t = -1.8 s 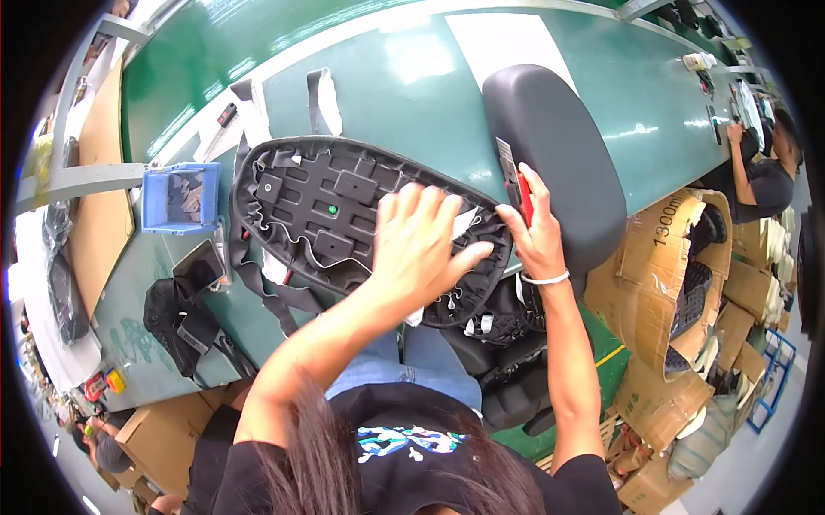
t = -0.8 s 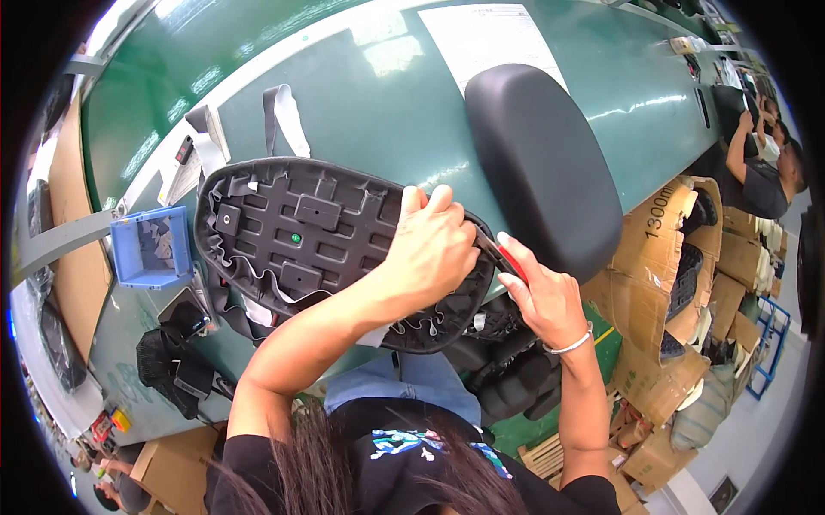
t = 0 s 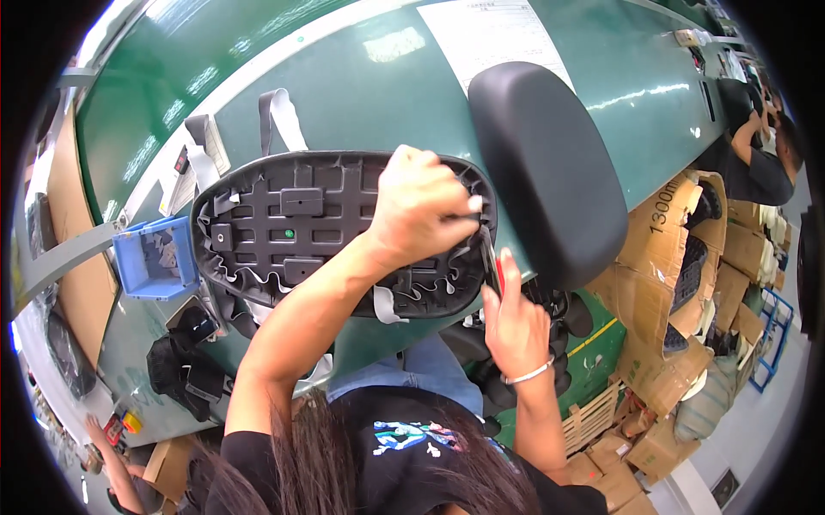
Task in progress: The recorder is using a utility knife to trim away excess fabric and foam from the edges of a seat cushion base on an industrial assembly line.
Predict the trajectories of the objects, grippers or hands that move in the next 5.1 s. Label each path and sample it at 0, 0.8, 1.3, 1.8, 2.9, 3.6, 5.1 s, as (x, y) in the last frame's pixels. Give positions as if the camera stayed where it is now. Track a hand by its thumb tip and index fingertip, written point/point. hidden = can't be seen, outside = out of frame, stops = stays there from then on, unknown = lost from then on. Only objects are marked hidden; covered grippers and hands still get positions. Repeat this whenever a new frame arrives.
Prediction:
red utility knife: (494, 268) (475, 178) (497, 223) (470, 349) (429, 259) (478, 334) (484, 317)
black seat cushion: (338, 232) (388, 275) (381, 267) (371, 251) (370, 291) (342, 293) (351, 282)
black and white fabric strip: (385, 304) (406, 211) (451, 200) (330, 200) (279, 309) (261, 364) (301, 329)
left hand: (471, 204)/(450, 207) (398, 88)/(438, 136) (450, 188)/(439, 176) (247, 154)/(246, 169) (382, 274)/(373, 266) (344, 367)/(333, 358) (457, 347)/(433, 352)
right hand: (489, 296)/(512, 252) (501, 216)/(484, 168) (488, 251)/(501, 200) (462, 365)/(481, 329) (449, 283)/(430, 239) (486, 355)/(484, 325) (499, 339)/(489, 306)

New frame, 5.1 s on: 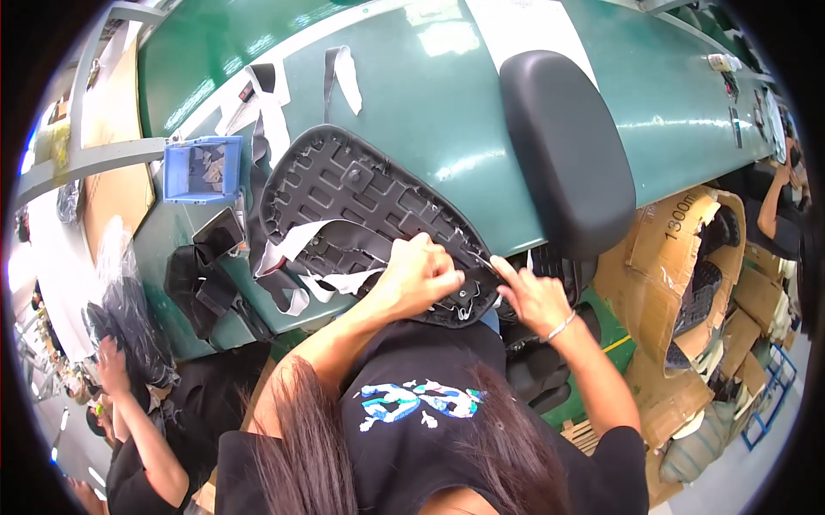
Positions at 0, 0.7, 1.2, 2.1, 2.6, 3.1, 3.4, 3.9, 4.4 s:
red utility knife: (490, 268) (510, 222) (521, 208) (447, 234) (525, 131) outside outside (512, 181) (525, 329)
black seat cushion: (374, 221) (373, 174) (376, 163) (357, 169) (390, 154) (230, 17) (186, 34) stops
black seat cushion: hidden hidden outside outside outside outside outside (440, 227) (406, 214)
black and white fabric strip: (322, 238) (331, 184) (393, 212) (488, 132) (357, 143) outside hidden hidden hidden
left hand: (460, 281)/(437, 283) (487, 195)/(475, 190) (499, 165)/(506, 157) (460, 51)/(501, 69) (323, 98)/(327, 62) (213, 26)/(257, 10) (421, 155)/(428, 130) (376, 177)/(367, 175) (437, 135)/(421, 132)
right hand: (502, 292)/(496, 257) (510, 245)/(520, 209) (521, 227)/(532, 197) (436, 231)/(460, 220) (483, 130)/(512, 113) outside outside (487, 205)/(507, 189) (508, 338)/(510, 320)

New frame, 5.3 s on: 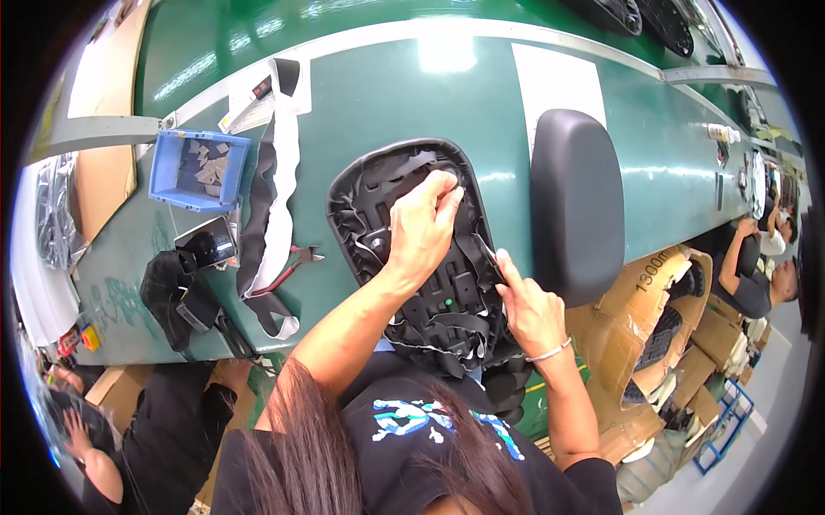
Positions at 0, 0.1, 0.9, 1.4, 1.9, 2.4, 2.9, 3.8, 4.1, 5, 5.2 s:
red utility knife: (492, 261) (493, 259) (499, 287) (497, 278) (501, 317) (501, 344) (597, 211) (648, 124) (656, 390) (566, 282) (547, 304)
black seat cushion: (423, 257) (420, 260) (426, 262) (428, 283) (435, 288) (438, 292) (379, 228) (352, 205) (371, 214) (391, 228) (390, 227)
black seat cushion: (611, 12) (611, 12) (611, 12) (611, 12) (611, 12) (611, 12) (611, 12) (581, 87) (604, 372) hidden hidden
black and white fabric strip: hidden hidden hidden hidden hidden hidden (540, 279) (476, 120) (476, 120) (518, 186) (520, 193)
black and white fabric strip: hidden hidden hidden hidden hidden (410, 208) (378, 177) (390, 194) (389, 178) (374, 177) (367, 172)
left hand: (460, 192)/(453, 188) (459, 181)/(453, 188) (462, 186)/(468, 197) (463, 252)/(479, 243) (451, 303)/(421, 283) (494, 301)/(485, 303) (486, 256)/(462, 251) (495, 257)/(479, 257) (493, 250)/(475, 245) (477, 259)/(463, 255) (473, 260)/(456, 256)
right hand: (504, 288)/(500, 250) (504, 287)/(501, 248) (512, 310)/(508, 274) (511, 300)/(505, 268) (504, 336)/(509, 308) (497, 357)/(516, 333) (570, 222)/(582, 209) (643, 112)/(646, 102) (646, 393)/(652, 380) (542, 280)/(553, 275) (542, 318)/(553, 296)

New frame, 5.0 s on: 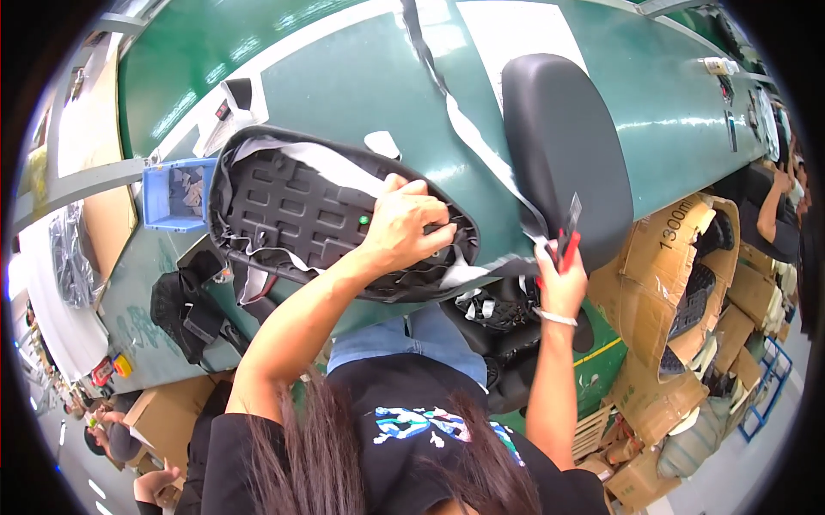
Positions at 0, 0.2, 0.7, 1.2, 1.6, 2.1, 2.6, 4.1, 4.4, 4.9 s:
red utility knife: (567, 245) (545, 272) (476, 281) (474, 212) (505, 252) (476, 274) (477, 202) (451, 162) (377, 152) (441, 253)
black seat cushion: (338, 212) (339, 214) (336, 207) (332, 203) (337, 209) (335, 198) (339, 166) (363, 220) (342, 236) (343, 241)
black and white fabric strip: (335, 167) (327, 164) (309, 154) (310, 146) (310, 146) (308, 137) (288, 122) (345, 200) (345, 231) (331, 224)
left hand: (451, 231)/(435, 229) (448, 233)/(427, 231) (334, 157)/(326, 186) (436, 216)/(433, 211) (453, 225)/(448, 220) (454, 220)/(452, 214) (402, 68)/(402, 67) (310, 199)/(303, 180) (368, 261)/(337, 230) (403, 257)/(389, 268)
right hand: (538, 246)/(553, 239) (541, 289)/(551, 262) (480, 308)/(483, 272) (461, 234)/(479, 200) (492, 260)/(509, 227) (472, 288)/(485, 250) (483, 232)/(493, 189) (421, 196)/(458, 155) (369, 176)/(377, 137) (470, 280)/(447, 242)

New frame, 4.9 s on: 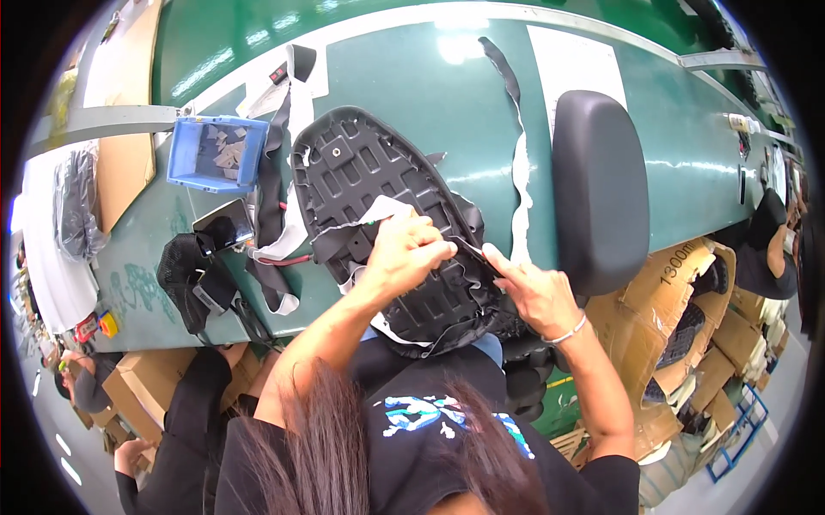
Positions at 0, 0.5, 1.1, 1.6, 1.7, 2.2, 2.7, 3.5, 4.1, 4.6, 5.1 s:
red utility knife: (482, 257) (514, 286) (538, 234) (525, 260) (535, 233) (520, 266) (527, 165) (516, 197) (512, 231) outside outside
black seat cushion: (393, 232) (399, 209) (407, 180) (410, 174) (413, 164) (426, 147) (432, 174) (414, 172) (387, 204) (237, 7) (169, 24)
black and white fabric strip: (384, 212) (402, 244) (425, 182) (427, 259) (426, 251) (436, 237) (470, 226) (453, 228) (346, 223) (403, 96) (346, 48)
left hand: (452, 257)/(435, 264) (487, 284)/(476, 276) (517, 215)/(507, 206) (489, 167)/(469, 176) (515, 175)/(495, 176) (528, 126)/(503, 131) (498, 101)/(503, 138) (461, 123)/(433, 125) (289, 152)/(278, 144) (408, 191)/(423, 186) outside
right hand: (504, 286)/(492, 248) (523, 313)/(524, 281) (542, 260)/(553, 223) (522, 287)/(541, 251) (536, 264)/(552, 226) (510, 294)/(537, 258) (560, 207)/(538, 165) (521, 228)/(527, 182) (483, 235)/(499, 220) outside outside

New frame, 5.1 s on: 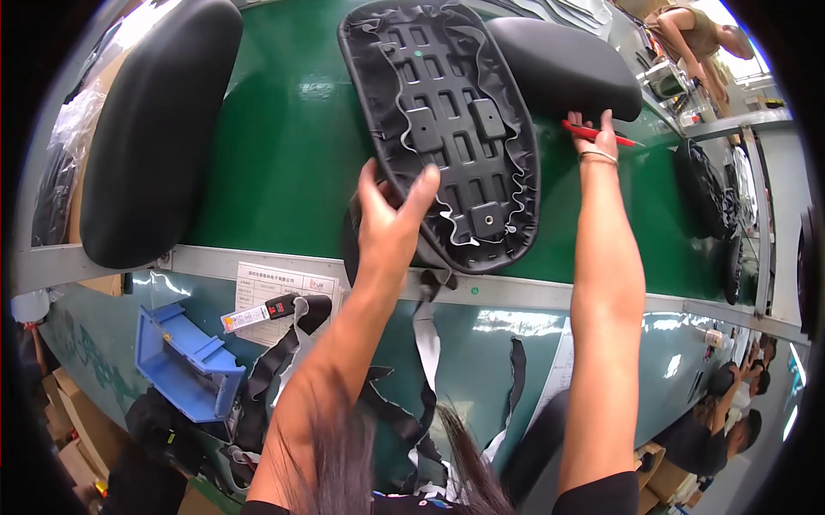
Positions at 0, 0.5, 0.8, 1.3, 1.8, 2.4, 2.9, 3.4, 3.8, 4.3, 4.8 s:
red utility knife: (597, 134) (713, 269) outside outside outside outside outside outside (465, 505) (477, 493) (452, 508)
black seat cushion: (445, 135) (443, 282) (441, 436) (425, 501) (405, 498) (393, 504) (365, 510) (350, 489) (367, 469) (374, 464) (378, 480)
black seat cushion: (567, 71) (654, 245) outside hidden hidden hidden hidden hidden hidden hidden hidden
left hand: (434, 173)/(387, 164) (378, 324)/(366, 276) (394, 476)/(369, 433) (386, 514)/(367, 501) (446, 496)/(430, 502) (439, 502)/(433, 507) (405, 511)/outside outside/(409, 511) (449, 500)/(433, 496) (462, 481)/(470, 479) (481, 462)/(456, 465)
right hand: (613, 106)/(600, 116) (694, 247)/(691, 234) outside outside outside outside outside outside outside/(470, 503) (471, 508)/(489, 490) (444, 512)/(474, 497)

